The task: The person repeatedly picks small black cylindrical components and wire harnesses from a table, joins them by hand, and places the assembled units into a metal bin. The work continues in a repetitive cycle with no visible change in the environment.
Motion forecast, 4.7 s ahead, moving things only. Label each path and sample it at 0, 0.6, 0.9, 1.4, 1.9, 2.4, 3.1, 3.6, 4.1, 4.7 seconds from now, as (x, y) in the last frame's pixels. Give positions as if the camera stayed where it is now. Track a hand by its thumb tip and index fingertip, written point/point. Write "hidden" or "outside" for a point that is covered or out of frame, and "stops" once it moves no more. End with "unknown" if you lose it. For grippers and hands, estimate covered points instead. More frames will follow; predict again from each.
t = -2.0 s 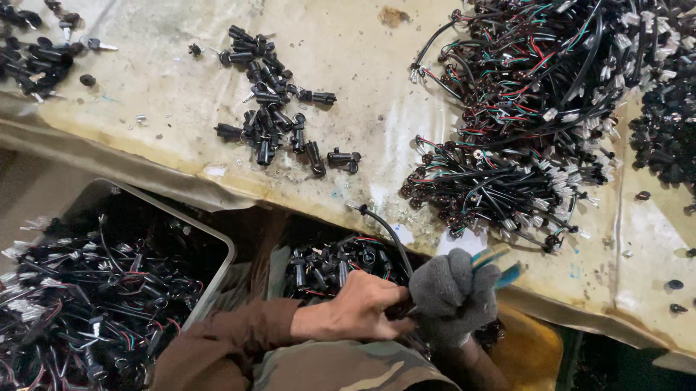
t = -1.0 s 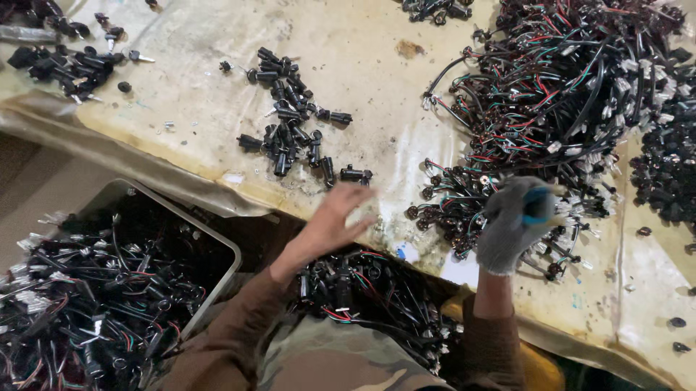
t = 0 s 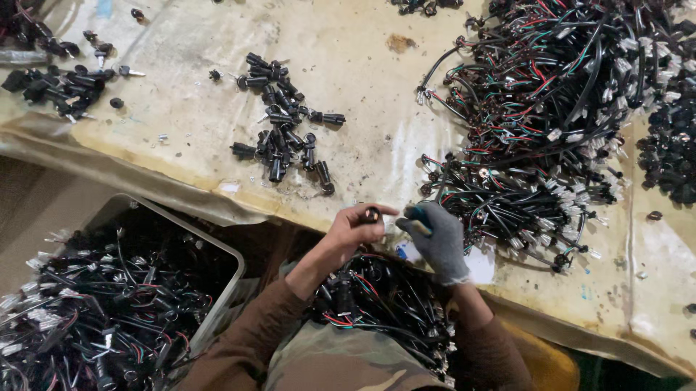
blue-handled pliers: (414, 216) (411, 267) (476, 288) (484, 300) (395, 273) (398, 271) (417, 169) (541, 136) (390, 221) (405, 219)
black lock cylinder: (371, 215) (380, 264) (398, 305) (387, 275) (369, 255) (368, 255) hidden hidden hidden hidden
black wire harness: hidden (387, 219) (399, 241) (392, 223) (373, 211) (376, 209) (414, 303) (416, 296) hidden hidden
black lock cylinder: (328, 118) (328, 118) (328, 118) (328, 118) (328, 118) (328, 118) (328, 118) (335, 115) (357, 162) (365, 252)
left hand: (381, 224)/(394, 211) (390, 282)/(387, 264) (403, 316)/(405, 302) (400, 282)/(387, 271) (381, 250)/(375, 263) (378, 243)/(377, 260) (350, 330)/(372, 319) (335, 120)/(344, 99) (362, 173)/(351, 152) (366, 249)/(376, 259)
right hand: (405, 226)/(411, 214) (385, 257)/(398, 244) (502, 307)/(460, 296) (465, 296)/(454, 295) (368, 272)/(377, 261) (366, 270)/(374, 263) (414, 181)/(424, 169) (535, 111)/(521, 119) (384, 229)/(393, 214) (396, 219)/(412, 220)

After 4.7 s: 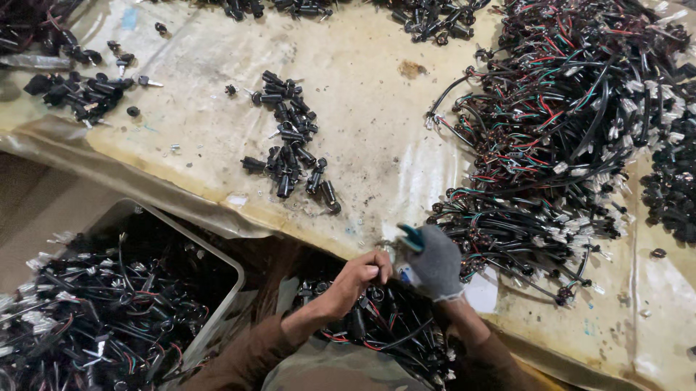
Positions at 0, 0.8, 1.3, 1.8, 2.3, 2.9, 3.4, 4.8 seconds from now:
blue-handled pliers: (412, 239) (411, 271) (485, 343) (471, 205) (445, 206) (403, 227) (404, 237) (497, 306)
black lock cylinder: (375, 272) (382, 280) (396, 336) (373, 328) hidden hidden hidden hidden
black wire harness: hidden (401, 237) (425, 272) (430, 351) hidden hidden hidden hidden
black lock cylinder: (329, 194) (329, 194) (329, 194) (329, 194) (337, 195) (346, 197) (377, 244) (416, 331)
left hand: (374, 268)/(382, 278) (391, 293)/(389, 277) (416, 353)/(413, 333) (371, 349)/(400, 347) (331, 212)/(360, 189) (351, 206)/(348, 188) (391, 259)/(379, 236) (422, 352)/(426, 326)
right hand: (403, 238)/(418, 240) (387, 273)/(400, 264) (473, 344)/(445, 351) (459, 206)/(482, 209) (424, 213)/(437, 203) (404, 243)/(405, 221) (396, 247)/(407, 236) (514, 321)/(477, 320)

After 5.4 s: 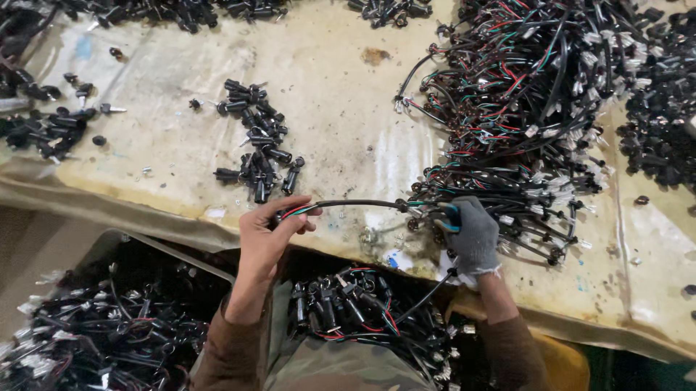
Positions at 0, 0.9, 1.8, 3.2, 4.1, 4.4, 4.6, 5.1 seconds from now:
blue-handled pliers: (448, 218) (396, 164) (383, 221) (403, 285) (483, 246) (376, 178) (395, 187) (419, 206)
black wire harness: (353, 202) (405, 331) hidden hidden hidden hidden hidden hidden
black lock cylinder: (291, 177) (291, 177) (336, 216) (373, 300) (341, 318) hidden hidden hidden
black wire harness: hidden hidden hidden (373, 225) (394, 290) (397, 339) hidden hidden
left hand: (304, 217)/(309, 197) (347, 346)/(389, 335) (331, 210)/(340, 201) (381, 312)/(372, 296) (350, 344)/(371, 328) (343, 350)/(378, 333) (368, 240)/(375, 210) (374, 204)/(372, 198)
right hand: (435, 216)/(450, 206) (385, 169)/(401, 162) (377, 227)/(387, 217) (375, 310)/(377, 290) (447, 258)/(446, 259) (366, 183)/(373, 171) (380, 193)/(389, 183) (404, 202)/(405, 199)

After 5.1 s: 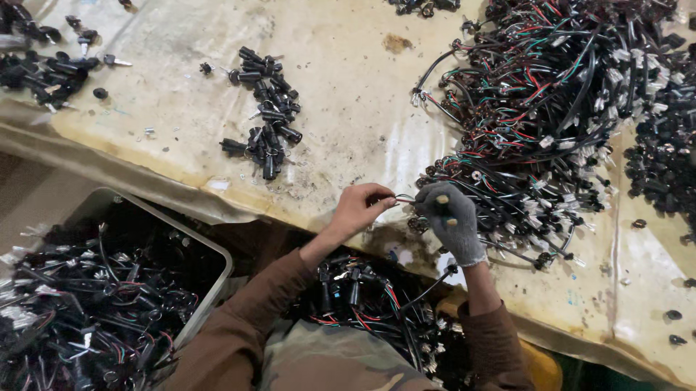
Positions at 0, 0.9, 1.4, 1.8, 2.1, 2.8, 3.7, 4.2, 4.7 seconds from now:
blue-handled pliers: (444, 211) (362, 217) (360, 223) (419, 272) (403, 275) (479, 306) (401, 228) (400, 239) (503, 308)
black wire harness: (411, 199) (388, 173) (390, 178) (381, 211) (363, 226) (404, 244) hidden hidden hidden
black lock cylinder: hidden (280, 149) (355, 253) (367, 271) (367, 276) (396, 307) hidden hidden hidden
black lock cylinder: hidden hidden hidden (292, 148) (292, 148) (292, 148) (296, 144) (339, 176) (382, 263)
left hand: (394, 203)/(393, 197) (294, 160)/(281, 145) (357, 239)/(368, 246) (382, 286)/(381, 270) (376, 292)/(368, 277) (408, 322)/(413, 300) (287, 150)/(289, 134) (340, 175)/(345, 164) (388, 282)/(398, 268)
right hand: (428, 205)/(430, 203) (353, 229)/(362, 219) (360, 233)/(366, 218) (389, 272)/(396, 258) (378, 269)/(387, 260) (460, 319)/(443, 309) (390, 232)/(400, 221) (399, 245)/(407, 235) (427, 280)/(445, 272)

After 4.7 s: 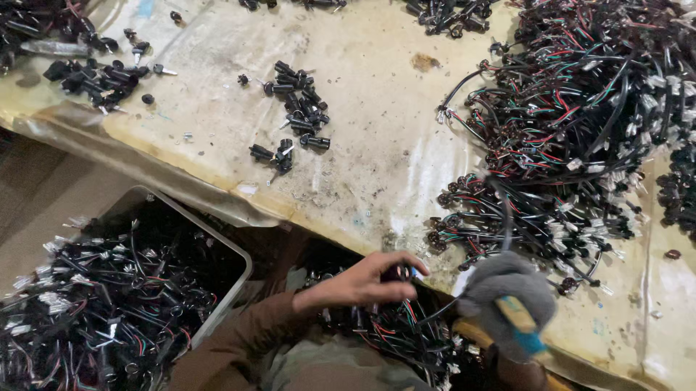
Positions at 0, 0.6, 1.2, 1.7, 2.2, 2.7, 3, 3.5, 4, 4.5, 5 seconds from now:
blue-handled pliers: (522, 328) (509, 325) (524, 292) (469, 244) (415, 240) (428, 257) (480, 266) (436, 296) (502, 321) (454, 258) (389, 243)
black lock cylinder: (398, 274) (407, 302) (410, 315) hidden hidden hidden hidden hidden hidden hidden hidden
black wire harness: (507, 219) (440, 255) (441, 290) (422, 332) hidden hidden hidden hidden hidden hidden hidden
black lock cylinder: (261, 153) (261, 153) (261, 153) (261, 153) (272, 167) (391, 248) (395, 270) (398, 291) (411, 330) (382, 293) hidden
black wire harness: hidden hidden hidden hidden hidden (478, 219) (484, 228) (401, 237) (430, 265) (435, 354) hidden
black wire harness: hidden hidden hidden hidden (414, 224) (423, 226) (423, 226) (423, 226) (423, 226) (423, 226) (433, 230)
left hand: (403, 291)/(414, 278) (417, 312)/(410, 299) (403, 344)/(417, 328) (364, 344)/(396, 326) (269, 178)/(268, 160) (379, 249)/(402, 261) (402, 280)/(407, 286) (403, 319)/(402, 302) (425, 361)/(428, 336) (376, 342)/(406, 332) (307, 159)/(292, 154)
right hand: (443, 293)/(462, 286) (509, 333)/(485, 310) (499, 298)/(489, 297) (458, 253)/(470, 232) (407, 247)/(416, 235) (423, 258)/(430, 247) (451, 253)/(463, 253) (405, 288)/(414, 278) (438, 338)/(435, 319) (412, 272)/(417, 246) (379, 241)/(392, 235)

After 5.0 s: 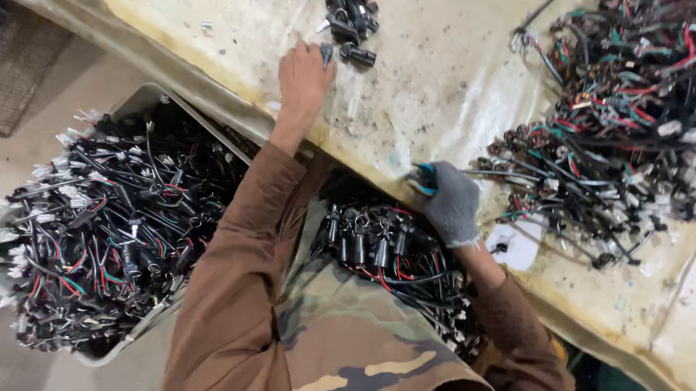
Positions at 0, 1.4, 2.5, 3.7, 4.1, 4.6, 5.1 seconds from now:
blue-handled pliers: (423, 180) (488, 249) (570, 296) (493, 207) outside (484, 259) (561, 317)
black lock cylinder: (324, 54) (443, 241) (447, 297) hidden hidden hidden hidden
black wire harness: (478, 172) (467, 177) (483, 263) hidden hidden hidden hidden
black lock cylinder: (359, 55) (359, 55) (359, 55) (430, 183) (431, 221) (440, 243) (441, 302)
black wire harness: hidden hidden hidden hidden (664, 235) (457, 186) (457, 226)
left hand: (336, 60)/(317, 51) (431, 261)/(425, 237) (412, 317)/(431, 302) (433, 197)/(428, 169) (439, 240)/(438, 224) (438, 267)/(440, 244) (447, 316)/(443, 293)
right hand: (412, 177)/(428, 171) (441, 241)/(455, 233) (526, 290)/(520, 279) (483, 216)/(500, 202) (682, 243)/outside (457, 238)/(472, 231) (538, 322)/(505, 318)

